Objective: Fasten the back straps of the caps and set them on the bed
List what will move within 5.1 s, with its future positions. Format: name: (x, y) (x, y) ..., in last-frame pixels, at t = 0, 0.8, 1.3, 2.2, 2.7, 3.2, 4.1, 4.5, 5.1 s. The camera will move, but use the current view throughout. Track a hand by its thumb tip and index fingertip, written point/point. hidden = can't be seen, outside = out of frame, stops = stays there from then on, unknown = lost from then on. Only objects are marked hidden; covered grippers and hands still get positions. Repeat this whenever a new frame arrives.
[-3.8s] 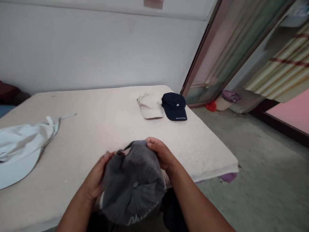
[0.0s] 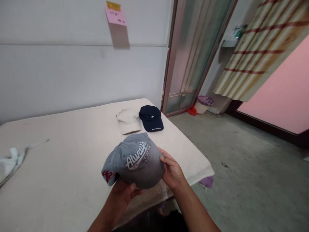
gray baseball cap with Always lettering: (134, 161) (85, 170) (85, 155) (107, 126) stops
white baseball cap with CK logo: (7, 166) (7, 166) (7, 166) (7, 166) (7, 166) (7, 166) outside outside outside
left hand: (136, 181)/(136, 171) (64, 183)/(68, 175) (63, 167)/(61, 163) (96, 132)/(98, 133) (91, 148)/(91, 146) (42, 215)/(48, 211) outside outside outside
right hand: (161, 158)/(157, 148) (107, 174)/(104, 165) (109, 164)/(107, 166) (107, 176)/(105, 174) (99, 187)/(95, 183) (86, 196)/(83, 193) (65, 209)/(63, 207) (65, 212)/(63, 210) (63, 209)/(64, 208)

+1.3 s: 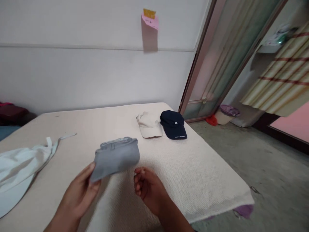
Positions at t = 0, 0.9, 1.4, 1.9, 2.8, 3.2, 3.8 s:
gray baseball cap with Always lettering: (116, 156) (128, 127) stops
white baseball cap with CK logo: (19, 173) (19, 173) (19, 173) (19, 173) outside outside outside
left hand: (98, 166)/(97, 162) (119, 132)/(120, 132) (115, 148)/(115, 146) (75, 210)/(77, 206) outside outside (7, 202)/outside
right hand: (142, 171)/(138, 172) (140, 184)/(136, 180) (131, 194)/(126, 189) (117, 201)/(114, 196) (96, 210)/(94, 207) (97, 213)/(94, 210) (96, 209)/(95, 208)

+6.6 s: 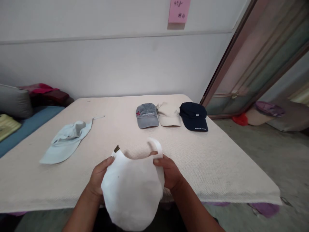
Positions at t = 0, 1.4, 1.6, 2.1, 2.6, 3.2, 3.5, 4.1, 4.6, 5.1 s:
white baseball cap with CK logo: (133, 189) (114, 212) (119, 207) (131, 197) (134, 198) (136, 199) (139, 199) (138, 200) stops
left hand: (115, 161)/(118, 162) (110, 166)/(113, 165) (114, 164)/(117, 163) (126, 166)/(130, 164) (126, 162)/(130, 160) (129, 159)/(132, 165) (132, 162)/(134, 167) (134, 163)/(136, 169) (133, 162)/(135, 169) (133, 164)/(133, 172)
right hand: (153, 164)/(150, 161) (134, 205)/(125, 209) (137, 194)/(130, 194) (149, 156)/(146, 157) (156, 149)/(150, 150) (156, 149)/(151, 155) (155, 151)/(154, 161) (144, 161)/(146, 170) (143, 163)/(144, 171) (144, 166)/(145, 174)

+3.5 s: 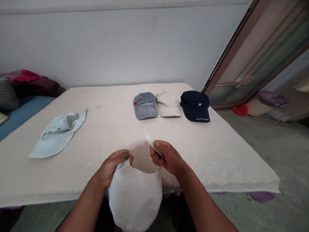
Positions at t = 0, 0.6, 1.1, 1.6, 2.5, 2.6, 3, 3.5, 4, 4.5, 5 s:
left hand: (128, 155)/(130, 161) (130, 157)/(132, 163) (129, 156)/(131, 164) (129, 158)/(129, 167) (129, 160)/(132, 166) (128, 160)/(131, 165) (134, 167)/(135, 163) (136, 168)/(138, 159) (133, 170)/(136, 160) (134, 160)/(131, 161) (130, 156)/(127, 162)
right hand: (154, 143)/(152, 154) (141, 155)/(143, 164) (140, 156)/(141, 165) (140, 160)/(142, 169) (139, 160)/(140, 169) (141, 161)/(141, 169) (140, 163)/(143, 166) (139, 159)/(136, 159) (137, 168)/(136, 163) (138, 167)/(136, 162) (138, 167)/(135, 161)

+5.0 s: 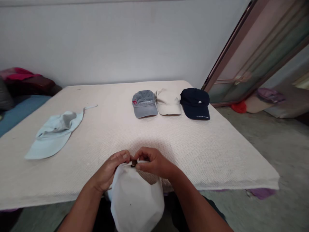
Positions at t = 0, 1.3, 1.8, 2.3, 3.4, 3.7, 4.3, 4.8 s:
white baseball cap with CK logo: (137, 199) (138, 200) (139, 201) (141, 199) (144, 197) (144, 199) (144, 203) (143, 204)
left hand: (129, 156)/(127, 162) (135, 168)/(134, 156) (136, 162)/(135, 160) (134, 158)/(133, 156) (133, 164)/(135, 155) (135, 165)/(135, 158) (138, 170)/(137, 166) (135, 169)/(136, 165)
right hand: (138, 167)/(135, 161) (139, 161)/(138, 158) (139, 164)/(136, 162) (139, 161)/(139, 160) (141, 155)/(147, 158) (140, 158)/(144, 160) (136, 166)/(142, 169) (136, 168)/(141, 172)

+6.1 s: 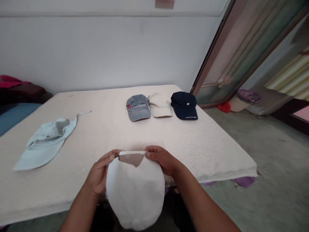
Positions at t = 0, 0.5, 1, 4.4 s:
white baseball cap with CK logo: (135, 190) (145, 174) (168, 160) (214, 136)
left hand: (117, 158)/(120, 152) (126, 147)/(132, 144) (138, 140)/(142, 132) (186, 130)/(186, 130)
right hand: (146, 155)/(147, 159) (168, 138)/(164, 146) (199, 157)/(185, 143) (242, 141)/(240, 137)

